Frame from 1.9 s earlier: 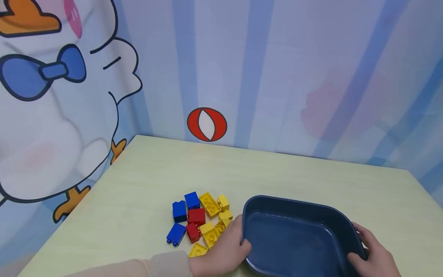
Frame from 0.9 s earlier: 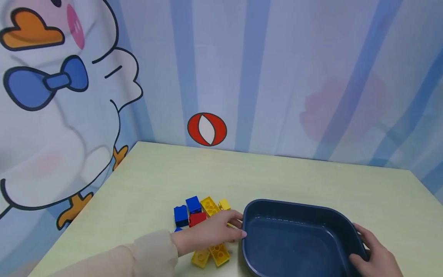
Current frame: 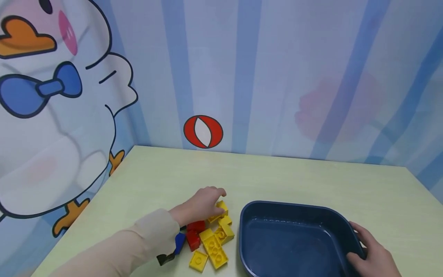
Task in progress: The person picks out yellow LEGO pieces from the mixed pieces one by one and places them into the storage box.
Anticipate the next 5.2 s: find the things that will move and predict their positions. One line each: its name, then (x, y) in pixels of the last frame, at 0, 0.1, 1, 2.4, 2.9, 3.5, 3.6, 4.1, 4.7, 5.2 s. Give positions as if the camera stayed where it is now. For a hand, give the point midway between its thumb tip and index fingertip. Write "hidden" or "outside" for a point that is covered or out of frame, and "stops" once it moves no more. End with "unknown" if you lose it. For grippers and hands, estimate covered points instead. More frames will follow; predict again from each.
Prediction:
small yellow LEGO brick: (222, 206) (222, 206) (224, 206) (230, 198) (240, 199) (256, 213) (259, 222) (262, 243) (261, 255) (259, 258)
left hand: (225, 200) (226, 200) (227, 202) (233, 198) (243, 199) (257, 212) (259, 219) (262, 240) (262, 251) (261, 255)

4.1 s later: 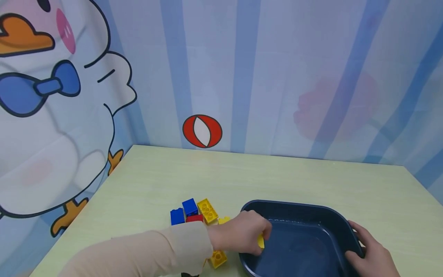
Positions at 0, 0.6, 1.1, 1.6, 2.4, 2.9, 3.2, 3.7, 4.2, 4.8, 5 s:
small yellow LEGO brick: (261, 242) (261, 253) (259, 257) stops
left hand: (261, 239) (261, 249) (260, 254) (257, 242) (192, 188) (209, 196) (215, 202) (215, 207) (216, 210) stops

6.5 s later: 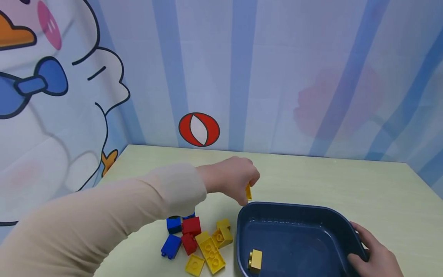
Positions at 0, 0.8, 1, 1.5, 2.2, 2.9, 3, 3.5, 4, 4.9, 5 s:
long flat yellow LEGO piece: (248, 192) (272, 210) (275, 216) (283, 242) (283, 265) (282, 268) (283, 267) (284, 267) (280, 261) stops
left hand: (245, 192) (266, 209) (270, 214) (277, 238) (280, 261) (281, 264) (281, 264) (286, 265) (288, 258) (278, 242) (276, 240)

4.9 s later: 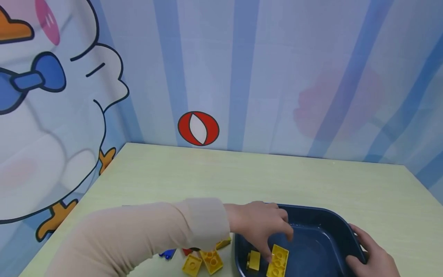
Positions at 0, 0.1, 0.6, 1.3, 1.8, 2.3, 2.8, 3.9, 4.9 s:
small yellow LEGO brick: (222, 224) (222, 224) (222, 224) (222, 224) (222, 224) (222, 224) (223, 224) (220, 217) (228, 208)
left hand: (276, 243) (275, 240) (258, 228) (234, 218) (222, 218) (222, 221) (222, 225) (220, 215) (228, 208)

